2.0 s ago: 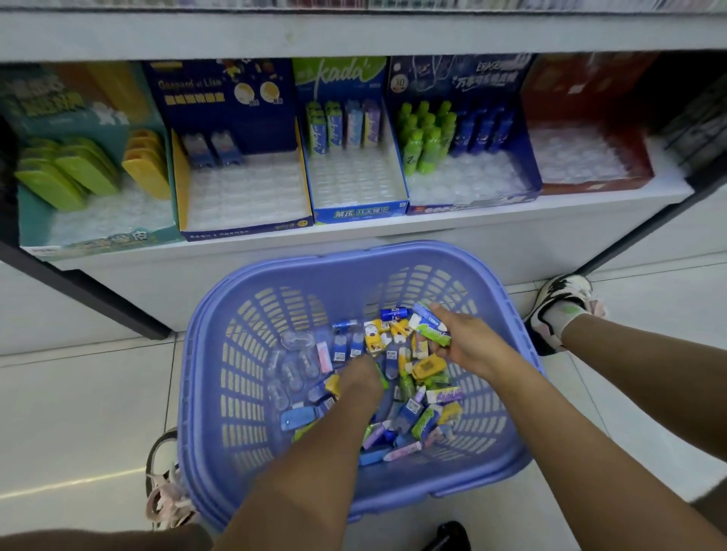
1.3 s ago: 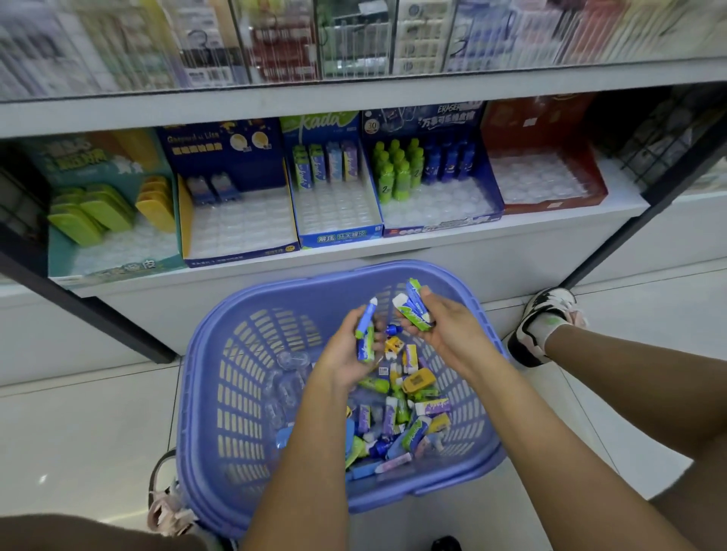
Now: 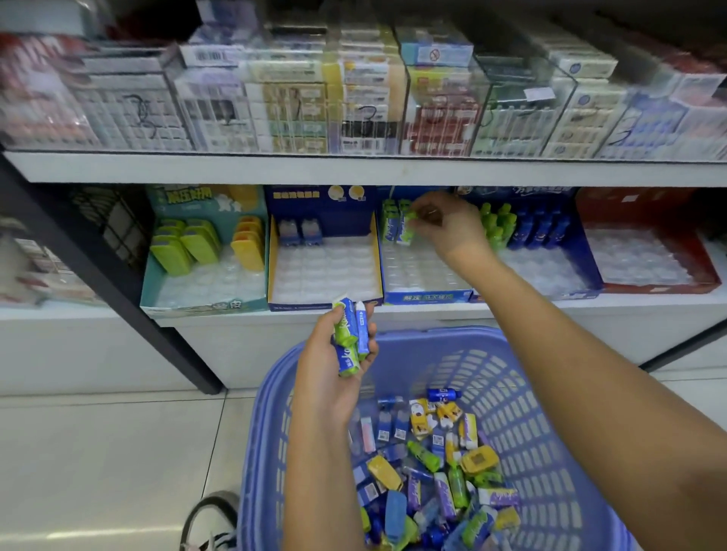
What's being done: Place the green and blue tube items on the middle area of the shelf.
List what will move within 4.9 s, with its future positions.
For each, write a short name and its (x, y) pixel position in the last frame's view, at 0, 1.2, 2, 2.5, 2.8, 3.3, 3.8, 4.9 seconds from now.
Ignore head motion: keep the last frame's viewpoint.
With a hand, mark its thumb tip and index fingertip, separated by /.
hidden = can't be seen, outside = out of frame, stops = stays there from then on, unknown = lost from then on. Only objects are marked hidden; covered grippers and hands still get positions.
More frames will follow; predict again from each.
green and blue tube: (344, 322) (377, 312) (417, 250) (393, 227) (397, 229) (391, 232) stops
green and blue tube: (361, 328) (357, 332) (381, 322) (363, 319) (358, 319) (361, 316) (365, 300) (408, 230)
green and blue tube: (346, 358) (376, 352) (377, 348) (360, 353) (356, 353) (364, 356) (353, 325) (361, 334)
left hand: (344, 308)/(365, 304) (381, 302)/(377, 298) (375, 318)/(385, 288) (360, 313)/(352, 290) (357, 311)/(362, 299) (359, 308)/(368, 303) (368, 297)/(371, 296) (345, 298)/(379, 300)
right hand: (410, 223)/(411, 212) (398, 237)/(402, 229) (425, 243)/(415, 241) (402, 224)/(403, 214) (401, 224)/(397, 208) (395, 226)/(394, 215) (388, 261)/(393, 266) (412, 221)/(415, 210)

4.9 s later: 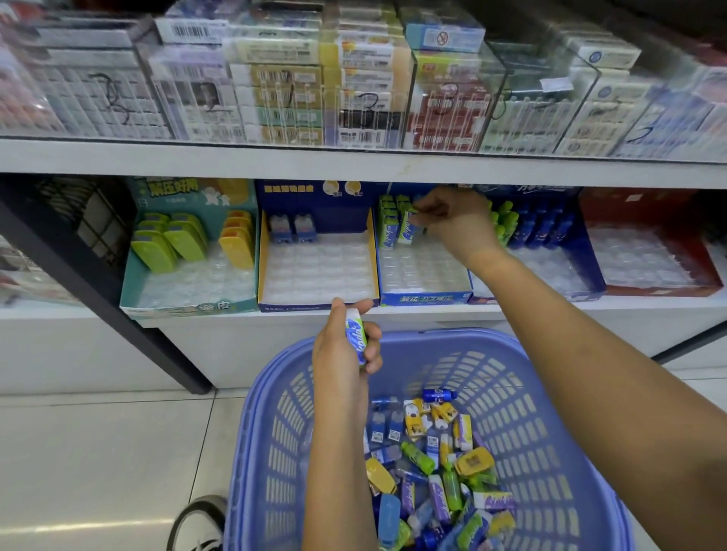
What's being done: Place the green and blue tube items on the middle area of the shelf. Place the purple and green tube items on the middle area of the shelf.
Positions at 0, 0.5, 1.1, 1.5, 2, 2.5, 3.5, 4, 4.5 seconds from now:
green and blue tube: (356, 335) (358, 334) (371, 324) (442, 268) (399, 233) (391, 242) stops
left hand: (340, 300)/(376, 303) (341, 303)/(377, 299) (354, 297)/(379, 289) (416, 288)/(415, 269) (430, 318)/(413, 273) (431, 321)/(414, 275) (413, 517)/(408, 458) (402, 470)/(406, 441) (426, 423)/(431, 442)
right hand: (411, 219)/(414, 207) (412, 219)/(413, 209) (400, 282)/(403, 287) (454, 263)/(462, 252) (403, 228)/(405, 219) (397, 239)/(394, 227) (432, 501)/(422, 437) (436, 476)/(413, 437) (455, 406)/(451, 384)

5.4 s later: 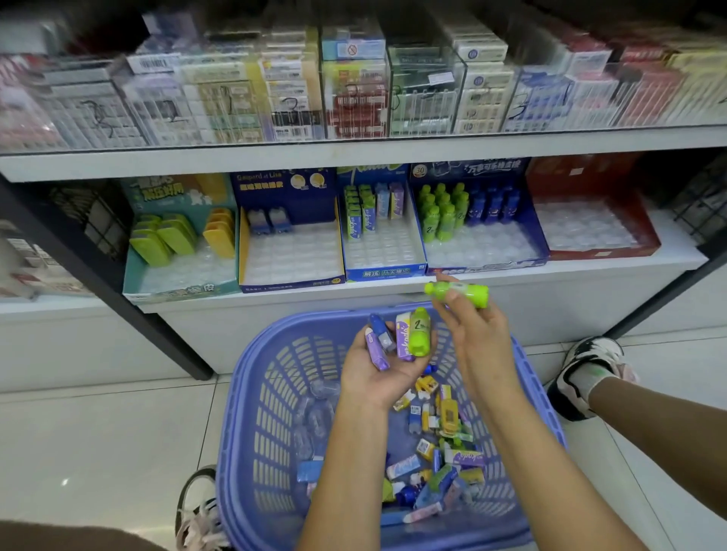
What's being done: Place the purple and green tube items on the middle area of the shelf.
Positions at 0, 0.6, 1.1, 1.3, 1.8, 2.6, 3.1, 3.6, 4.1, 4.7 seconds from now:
lime green mini bottle: (459, 294) (480, 312) (480, 312) (419, 383) (403, 354) (464, 220) stops
lime green mini bottle: (419, 332) (422, 307) (383, 331) (370, 343) (368, 332) (402, 311) (400, 308) (434, 264) (437, 233) (432, 235)
purple and yellow tube: (404, 336) (405, 313) (369, 333) (356, 343) (354, 331) (384, 311) (382, 309) (389, 304) (388, 314) (386, 306)
purple and yellow tube: (376, 349) (377, 327) (347, 344) (334, 356) (330, 341) (359, 323) (359, 322) (369, 318) (374, 322) (368, 321)
small blue bottle with clear cap: (382, 332) (384, 303) (353, 321) (338, 332) (334, 317) (365, 293) (362, 295) (368, 287) stops
left hand: (391, 322)/(404, 314) (392, 298)/(398, 299) (354, 317)/(367, 312) (336, 329)/(355, 319) (337, 314)/(356, 307) (362, 290)/(380, 285) (351, 285)/(379, 281) (356, 277)/(383, 274) (362, 283)/(393, 292) (361, 280)/(386, 286)
right hand: (444, 290)/(438, 281) (492, 220)/(485, 229) (421, 336)/(427, 344) (425, 393)/(429, 381) (407, 357)/(406, 362) (460, 222)/(469, 206) (443, 241)/(460, 230) (430, 262)/(441, 250) (431, 239)/(444, 226) (382, 296)/(385, 274)

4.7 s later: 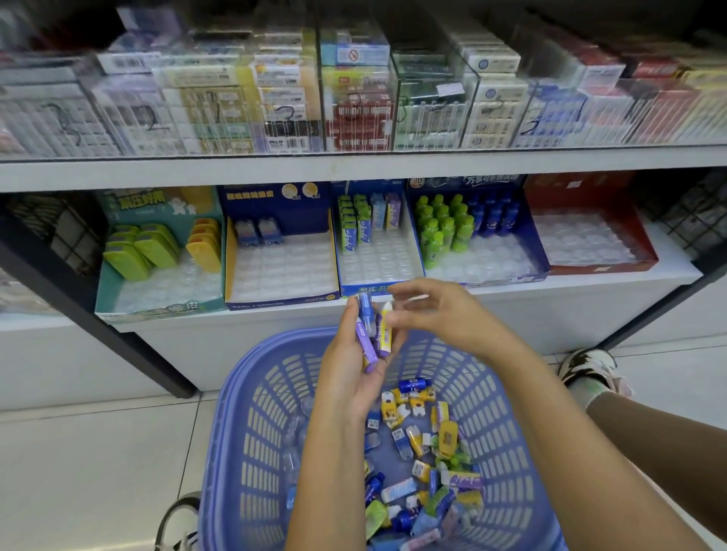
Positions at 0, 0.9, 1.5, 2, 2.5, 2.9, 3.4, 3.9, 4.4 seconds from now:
purple and yellow tube: (385, 327) (396, 213) (393, 220) stops
purple and yellow tube: (366, 343) (350, 342) (349, 339) (364, 338) (291, 339) (267, 340) (254, 345) (303, 300) (406, 217)
small blue bottle with clear cap: (367, 312) (342, 306) (347, 302) (371, 292) (330, 224) (261, 233) (248, 242) stops
left hand: (359, 299)/(385, 305) (332, 292)/(353, 296) (335, 301)/(356, 298) (343, 294)/(380, 305) (268, 314)/(293, 308) (238, 317)/(252, 302) (220, 329)/(228, 308) (274, 308)/(263, 291) (397, 298)/(385, 260)
right hand: (382, 319)/(384, 292) (403, 206)/(399, 202) (395, 209)/(394, 208) (372, 291)/(368, 303) (331, 208)/(309, 208) (258, 225)/(256, 214) (245, 239)/(248, 228) (284, 278)/(290, 313) (410, 216)/(415, 207)

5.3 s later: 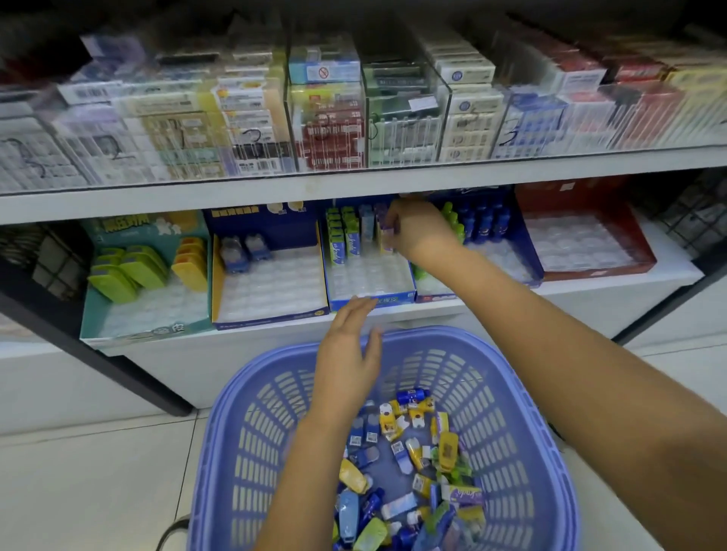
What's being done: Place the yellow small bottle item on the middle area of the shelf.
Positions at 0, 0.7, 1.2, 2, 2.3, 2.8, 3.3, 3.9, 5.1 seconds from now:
small yellow bottle with white cap: hidden hidden hidden (395, 431) (375, 429) (399, 357) (422, 293) (296, 235) (271, 245)
small yellow bottle with white cap: hidden hidden hidden hidden hidden (352, 380) (353, 336) (243, 332) (243, 318)
small yellow bottle with white cap: hidden hidden hidden (339, 446) (336, 445) (341, 387) (344, 351) (241, 351) (212, 335)
small yellow bottle with white cap: hidden hidden hidden hidden hidden (334, 403) (335, 364) (237, 366) (208, 348)
left hand: (375, 323)/(376, 294) (401, 421)/(382, 397) (381, 442)/(380, 417) (354, 430)/(345, 432) (353, 421)/(353, 428) (346, 358)/(354, 360) (351, 318)/(348, 313) (242, 317)/(235, 316) (245, 314)/(220, 309)
right hand: (385, 236)/(391, 230) (426, 452)/(407, 403) (417, 443)/(406, 400) (399, 429)/(397, 413) (369, 450)/(373, 412) (381, 372)/(383, 338) (415, 263)/(410, 264) (301, 221)/(298, 221) (262, 309)/(262, 319)

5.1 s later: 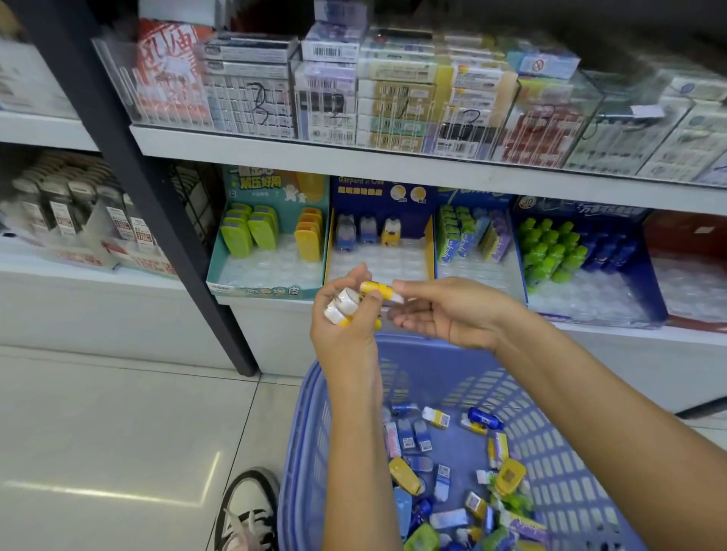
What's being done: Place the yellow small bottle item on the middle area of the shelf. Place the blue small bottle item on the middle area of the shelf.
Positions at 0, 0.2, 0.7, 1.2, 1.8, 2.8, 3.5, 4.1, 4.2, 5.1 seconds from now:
small yellow bottle with white cap: (382, 293) (411, 236) (414, 233) stops
small yellow bottle with white cap: (348, 303) (346, 303) (365, 314) (375, 311) (397, 236) (390, 239) stops
small yellow bottle with white cap: (337, 315) (334, 316) (355, 333) (363, 332) (361, 328) (399, 271) (412, 240) stops
left hand: (375, 290)/(358, 281) (369, 287)/(358, 284) (351, 292)/(359, 282) (366, 289)/(380, 282) (345, 286)/(377, 298) (407, 286)/(392, 261) (414, 318)/(394, 281) (427, 464)/(416, 426) (423, 474)/(408, 420) (414, 474)/(415, 431)
right hand: (392, 289)/(387, 299) (421, 235)/(426, 224) (417, 226)/(414, 216) (379, 321)/(354, 288) (402, 231)/(406, 220) (402, 266)/(400, 256) (422, 228)/(420, 224) (462, 469)/(433, 421) (457, 454)/(419, 412) (459, 482)/(456, 473)

